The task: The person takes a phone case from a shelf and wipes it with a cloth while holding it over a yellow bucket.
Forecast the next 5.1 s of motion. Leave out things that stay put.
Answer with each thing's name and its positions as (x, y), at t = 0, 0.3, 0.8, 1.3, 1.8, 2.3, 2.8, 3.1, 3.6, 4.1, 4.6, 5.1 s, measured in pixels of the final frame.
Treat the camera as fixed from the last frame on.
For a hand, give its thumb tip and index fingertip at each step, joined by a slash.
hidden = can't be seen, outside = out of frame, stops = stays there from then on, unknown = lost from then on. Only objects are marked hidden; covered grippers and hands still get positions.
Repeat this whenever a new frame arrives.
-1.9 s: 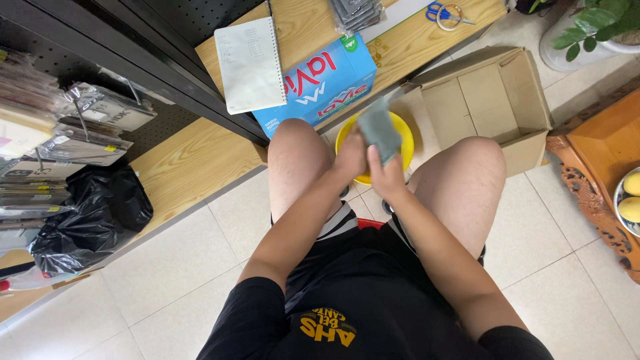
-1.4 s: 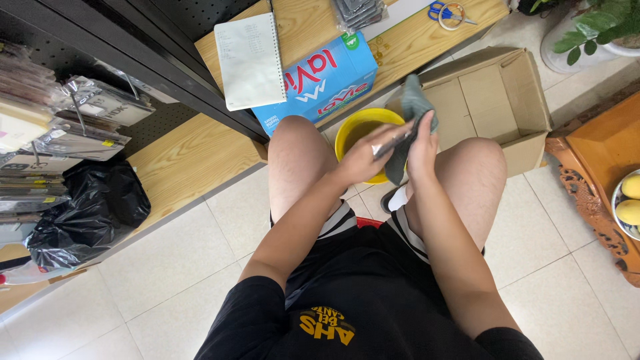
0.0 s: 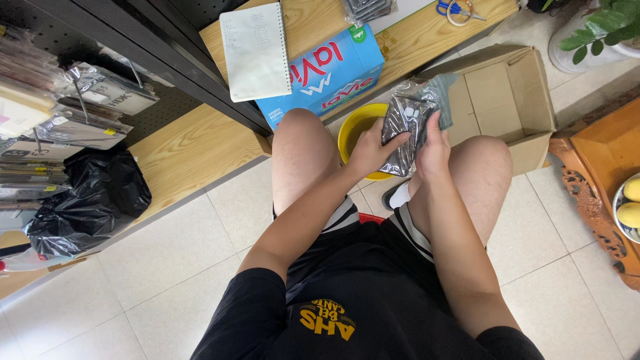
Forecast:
brown patterned phone case in clear plastic sleeve: (404, 132) (391, 121) (361, 100) (386, 110) (412, 151) (377, 104) (391, 99) (409, 99) (415, 153) (375, 120) (365, 130) (373, 138)
grey-green cloth: (435, 100) (419, 111) (401, 130) (402, 116) (457, 105) (368, 135) (377, 132) (390, 118) (452, 102) (384, 135) (372, 135) (380, 131)
left hand: (412, 134)/(391, 133) (401, 118)/(381, 123) (366, 92)/(358, 93) (379, 111)/(387, 107) (416, 152)/(420, 140) (357, 87)/(359, 92) (364, 104)/(394, 109) (387, 118)/(405, 122) (416, 147)/(422, 130) (374, 116)/(378, 91) (362, 111)/(364, 81) (371, 116)/(375, 96)
right hand: (436, 108)/(439, 110) (411, 126)/(409, 120) (420, 122)/(411, 128) (382, 131)/(404, 102) (463, 106)/(464, 119) (363, 152)/(363, 124) (366, 154)/(380, 115) (380, 139)/(391, 103) (446, 125)/(440, 106) (386, 151)/(379, 136) (375, 159)/(365, 142) (382, 154)/(369, 139)

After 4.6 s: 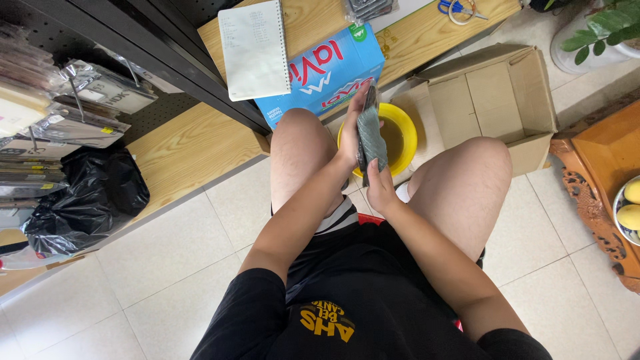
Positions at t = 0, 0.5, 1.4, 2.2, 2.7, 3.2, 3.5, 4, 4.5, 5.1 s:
brown patterned phone case in clear plastic sleeve: (365, 130) (373, 139) (380, 150) (376, 162) (396, 161) (379, 117) (382, 119) (388, 122) (391, 118) (358, 115)
grey-green cloth: (372, 135) (381, 132) (436, 120) (400, 117) (450, 103) (368, 140) (360, 155) (357, 150) (368, 141) (340, 164)
left hand: (363, 111)/(365, 80) (372, 116)/(376, 96) (392, 157)/(412, 105) (406, 129)/(402, 99) (401, 170)/(429, 127) (376, 113)/(382, 91) (372, 109)/(378, 88) (358, 110)/(375, 90) (356, 143)/(379, 102) (356, 104)/(357, 88)
right hand: (376, 159)/(365, 142) (382, 154)/(369, 139) (460, 112)/(440, 114) (393, 135)/(409, 109) (461, 115)/(440, 107) (367, 160)/(367, 128) (347, 177)/(355, 136) (349, 174)/(351, 136) (353, 167)/(363, 130) (337, 190)/(340, 146)

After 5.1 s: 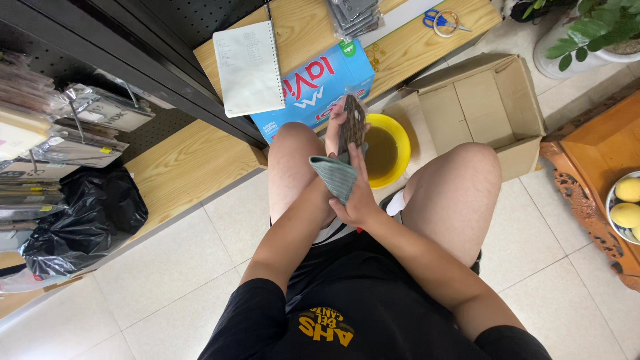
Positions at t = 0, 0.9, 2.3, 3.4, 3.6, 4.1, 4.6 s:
brown patterned phone case in clear plastic sleeve: (351, 127) (380, 132) (391, 178) (378, 156) (377, 155) (375, 145) (379, 161)
grey-green cloth: (335, 175) (349, 162) (424, 116) (411, 141) (407, 142) (412, 129) (407, 132)
left hand: (348, 117)/(349, 102) (329, 130)/(376, 110) (394, 188)/(422, 139) (387, 149)/(381, 122) (389, 149)/(383, 128) (379, 132)/(380, 104) (380, 130)/(391, 117)
right hand: (333, 200)/(334, 158) (343, 185)/(353, 140) (439, 131)/(412, 126) (391, 151)/(391, 142) (391, 150)/(389, 143) (417, 123)/(405, 128) (408, 122)/(396, 133)

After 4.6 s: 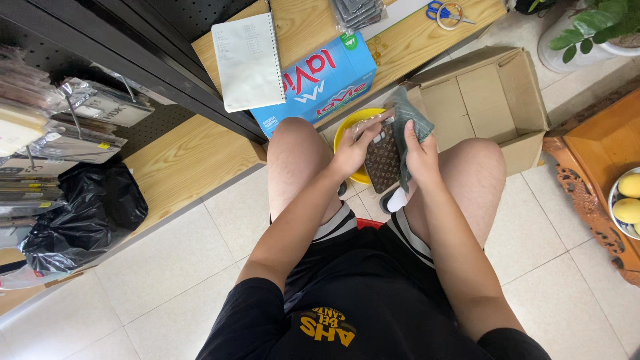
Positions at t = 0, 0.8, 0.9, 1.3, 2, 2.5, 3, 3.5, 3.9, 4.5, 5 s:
brown patterned phone case in clear plastic sleeve: (381, 155) (374, 169) (377, 150) (384, 151) (398, 152) (396, 163) (393, 174) (371, 143) (367, 138) (391, 167) (365, 152)
grey-green cloth: (409, 125) (376, 135) (409, 131) (378, 137) (416, 108) (361, 138) (407, 113) (416, 126) (405, 125) (409, 116) (414, 128)
left hand: (382, 123)/(394, 110) (391, 141)/(386, 110) (395, 147)/(387, 111) (390, 154)/(394, 131) (389, 159)/(408, 137) (373, 144)/(376, 120) (390, 169)/(402, 157) (376, 140)/(379, 113) (378, 136)/(379, 114) (391, 168)/(400, 161) (371, 148)/(382, 116)
right hand: (410, 115)/(398, 126) (376, 145)/(378, 110) (408, 133)/(410, 110) (378, 149)/(382, 133) (419, 111)/(411, 112) (357, 152)/(359, 127) (413, 113)/(402, 109) (454, 109)/(431, 117) (404, 128)/(408, 127) (402, 115)/(394, 112) (418, 117)/(421, 113)

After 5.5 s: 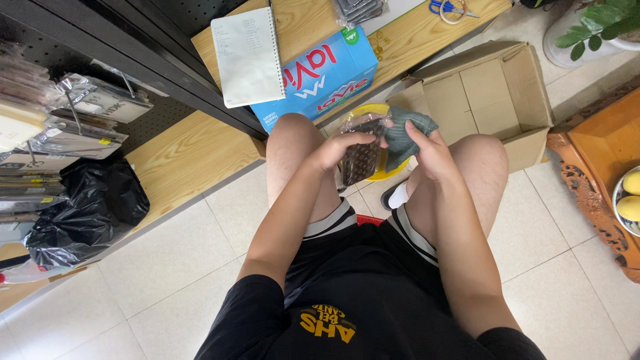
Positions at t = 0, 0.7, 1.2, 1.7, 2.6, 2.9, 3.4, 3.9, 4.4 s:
brown patterned phone case in clear plastic sleeve: (359, 150) (356, 149) (357, 152) (357, 152) (360, 143) (358, 133) (377, 148) (395, 163) (369, 131)
grey-green cloth: (407, 134) (397, 123) (399, 134) (403, 134) (396, 136) (414, 122) (373, 132) (411, 111) (403, 127)
left hand: (374, 137)/(390, 118) (352, 120)/(375, 112) (365, 135)/(386, 116) (372, 132)/(388, 118) (364, 109)/(370, 103) (369, 118)/(369, 102) (375, 137)/(385, 121) (390, 156)/(405, 146) (375, 135)/(379, 108)
right hand: (405, 121)/(402, 117) (406, 125)/(400, 113) (405, 123)/(397, 122) (418, 115)/(414, 121) (394, 123)/(387, 133) (431, 107)/(431, 114) (355, 155)/(359, 141) (414, 113)/(405, 107) (405, 134)/(399, 132)

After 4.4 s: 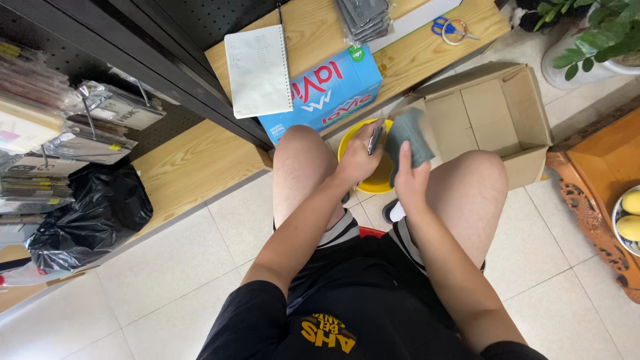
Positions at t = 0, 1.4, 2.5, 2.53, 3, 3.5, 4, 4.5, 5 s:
brown patterned phone case in clear plastic sleeve: (375, 142) hidden hidden hidden (388, 145) (374, 136) (359, 125) (368, 136) hidden
grey-green cloth: (408, 139) (376, 133) (378, 133) (379, 132) (415, 136) (405, 145) (383, 150) (397, 142) (395, 128)
left hand: (381, 145)/(385, 120) (388, 170)/(396, 158) (386, 156)/(390, 139) (387, 158)/(391, 141) (397, 154)/(412, 126) (377, 119)/(351, 100) (388, 121)/(357, 96) (366, 119)/(371, 99) (391, 153)/(393, 133)
right hand: (410, 146)/(404, 143) (377, 150)/(377, 134) (370, 150)/(372, 136) (373, 147)/(377, 133) (424, 117)/(427, 127) (376, 143)/(382, 138) (365, 153)/(371, 157) (392, 138)/(387, 146) (385, 149)/(379, 147)

